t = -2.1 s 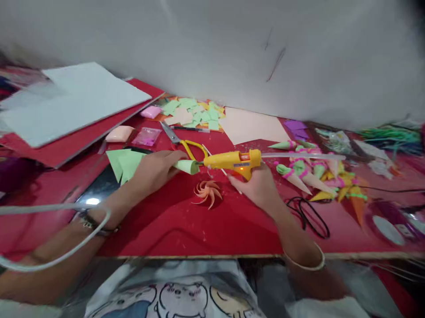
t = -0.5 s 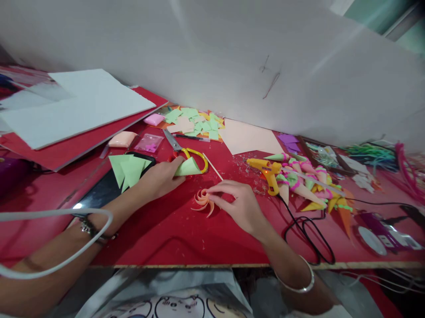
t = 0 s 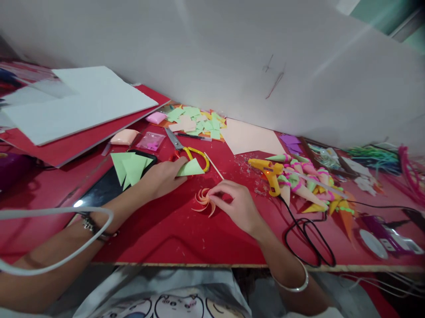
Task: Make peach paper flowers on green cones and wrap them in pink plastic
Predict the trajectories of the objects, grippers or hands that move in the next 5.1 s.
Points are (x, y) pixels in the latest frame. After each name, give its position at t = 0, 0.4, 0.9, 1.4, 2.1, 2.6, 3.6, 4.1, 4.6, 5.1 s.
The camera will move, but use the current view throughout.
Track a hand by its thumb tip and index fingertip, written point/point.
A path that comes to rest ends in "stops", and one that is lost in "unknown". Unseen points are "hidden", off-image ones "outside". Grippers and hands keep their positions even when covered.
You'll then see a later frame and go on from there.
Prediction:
green paper cone: (191, 169) (193, 173) (192, 186) hidden hidden hidden (176, 182) (176, 182) (176, 182) hidden
peach paper flower: (205, 200) (212, 195) (220, 189) (204, 198) (198, 191) (198, 188) (201, 195) (200, 198) (203, 196) (211, 186)
left hand: (185, 175)/(186, 166) (185, 178)/(187, 168) (190, 190)/(200, 172) (203, 223)/(216, 180) (207, 201)/(210, 190) (204, 193)/(205, 182) (211, 207)/(210, 198) (210, 202)/(209, 198) (210, 206)/(210, 199) (209, 196)/(212, 181)
right hand: (212, 197)/(208, 197) (222, 188)/(219, 191) (231, 181)/(229, 182) (217, 192)/(215, 191) (218, 191)/(212, 177) (211, 190)/(208, 188) (218, 187)/(212, 188) (215, 195)/(212, 174) (200, 204)/(198, 189) (209, 191)/(211, 180)

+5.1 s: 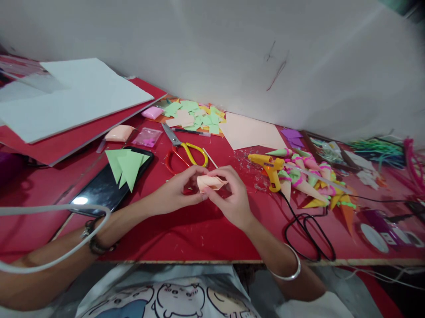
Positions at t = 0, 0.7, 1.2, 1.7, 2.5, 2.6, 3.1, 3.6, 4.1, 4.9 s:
peach paper flower: (210, 183) (210, 181) (207, 180) (209, 183) (210, 186) (210, 186) (212, 187) (213, 187) (218, 180) (219, 177)
left hand: (207, 193)/(210, 177) (206, 185)/(213, 178) (205, 185)/(213, 181) (206, 186)/(213, 180) (207, 186)/(212, 177) (206, 185)/(211, 177) (206, 185)/(206, 182) (206, 185)/(206, 182) (199, 200)/(202, 179) (193, 184)/(195, 179)
right hand: (207, 188)/(209, 177) (211, 185)/(208, 178) (203, 193)/(199, 173) (206, 190)/(200, 181) (205, 190)/(200, 181) (206, 190)/(200, 181) (206, 190)/(201, 182) (207, 190)/(201, 183) (212, 182)/(209, 177) (216, 177)/(215, 170)

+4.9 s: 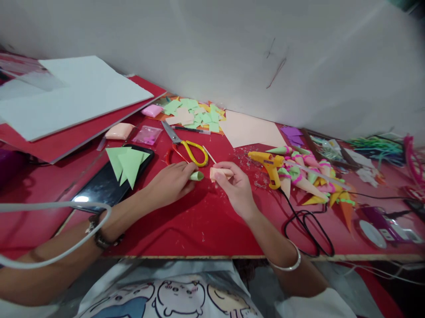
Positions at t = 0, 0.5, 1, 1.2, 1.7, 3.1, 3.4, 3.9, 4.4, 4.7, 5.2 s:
green paper cone: (197, 177) (196, 179) (197, 182) (196, 181) (195, 183) (194, 188) (193, 186) (192, 181) stops
peach paper flower: (219, 174) (216, 177) (213, 180) (213, 180) (212, 181) (206, 187) (205, 184) (205, 177) (205, 176) (206, 176) (202, 172)
left hand: (193, 181)/(195, 176) (197, 187)/(202, 173) (198, 189)/(204, 175) (196, 188)/(203, 174) (199, 189)/(203, 177) (200, 193)/(206, 190) (203, 194)/(206, 189) (201, 187)/(202, 184) (202, 187)/(200, 182) (200, 187)/(200, 182) (205, 192)/(199, 190)
right hand: (216, 174)/(215, 167) (213, 179)/(214, 170) (208, 182)/(211, 176) (208, 183)/(211, 176) (206, 184)/(207, 178) (198, 203)/(197, 179) (201, 200)/(201, 176) (208, 187)/(200, 185) (207, 186)/(200, 185) (205, 187)/(199, 186) (205, 190)/(209, 166)

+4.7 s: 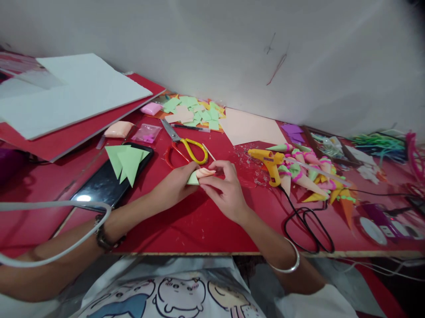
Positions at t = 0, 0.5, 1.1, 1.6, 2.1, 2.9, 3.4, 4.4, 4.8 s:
green paper cone: (193, 178) (191, 178) (190, 196) (188, 212) (205, 191) (212, 176) (211, 178) (207, 190) (206, 178)
peach paper flower: (205, 173) (201, 170) (200, 189) (197, 204) (208, 180) (216, 165) (214, 168) (210, 184) (206, 166)
left hand: (200, 184)/(199, 180) (204, 189)/(199, 188) (207, 215)/(201, 208) (195, 241)/(191, 226) (209, 210)/(201, 223) (212, 197)/(215, 198) (209, 192)/(209, 193) (205, 191)/(205, 193) (206, 194)/(210, 172)
right hand: (205, 185)/(198, 183) (204, 187)/(209, 163) (194, 207)/(190, 187) (194, 225)/(185, 201) (195, 202)/(197, 189) (205, 181)/(200, 177) (202, 185)/(198, 177) (199, 194)/(198, 187) (197, 190)/(199, 188)

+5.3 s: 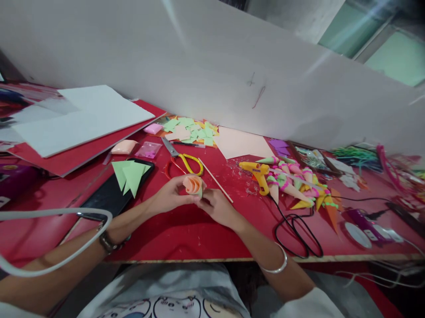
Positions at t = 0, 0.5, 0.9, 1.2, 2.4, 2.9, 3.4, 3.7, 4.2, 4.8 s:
green paper cone: (198, 192) (196, 182) (192, 177) (188, 170) (198, 187) (198, 187) (198, 187) (196, 188) hidden hidden
peach paper flower: (193, 184) (194, 167) (187, 162) (186, 156) (211, 180) (212, 180) (212, 179) hidden hidden hidden
small pink plastic bag: (149, 150) (149, 150) (149, 150) (149, 150) (149, 150) (153, 145) (154, 140) (190, 167) (200, 185) (200, 188)
left hand: (201, 199)/(203, 190) (203, 191)/(205, 193) (200, 183)/(197, 189) (196, 177)/(195, 182) (195, 180)/(192, 168) (165, 154)/(150, 147) (157, 145)/(154, 136) (191, 174)/(200, 153) (208, 205)/(209, 178) (212, 206)/(206, 182)
right hand: (193, 200)/(195, 207) (192, 200)/(193, 217) (195, 197)/(194, 215) (203, 198)/(197, 196) (213, 188)/(208, 189) (213, 186)/(207, 190) (210, 188)/(202, 193) (207, 186)/(206, 178) (202, 189)/(204, 185) (202, 191)/(199, 191)

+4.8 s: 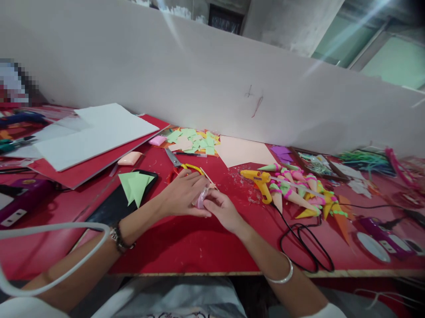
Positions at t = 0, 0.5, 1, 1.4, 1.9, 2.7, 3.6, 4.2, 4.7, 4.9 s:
small pink plastic bag: (201, 198) (204, 199) (205, 188) (210, 182) (205, 184) (204, 188) (202, 186) (202, 187) (194, 181) (196, 180)
left hand: (212, 216)/(207, 191) (212, 220)/(211, 191) (208, 202)/(204, 179) (209, 194)/(204, 199) (207, 195)/(204, 202) (206, 196)/(204, 199) (205, 197)/(202, 203) (202, 192)/(199, 200) (204, 193)/(202, 200) (206, 198)/(204, 204)
right hand: (203, 201)/(200, 200) (202, 202)/(203, 204) (211, 195)/(211, 199) (207, 204)/(203, 201) (201, 206)/(206, 203) (204, 201)/(208, 201) (207, 199)/(207, 200) (215, 195)/(214, 202) (209, 198)/(197, 187) (204, 200)/(195, 183)

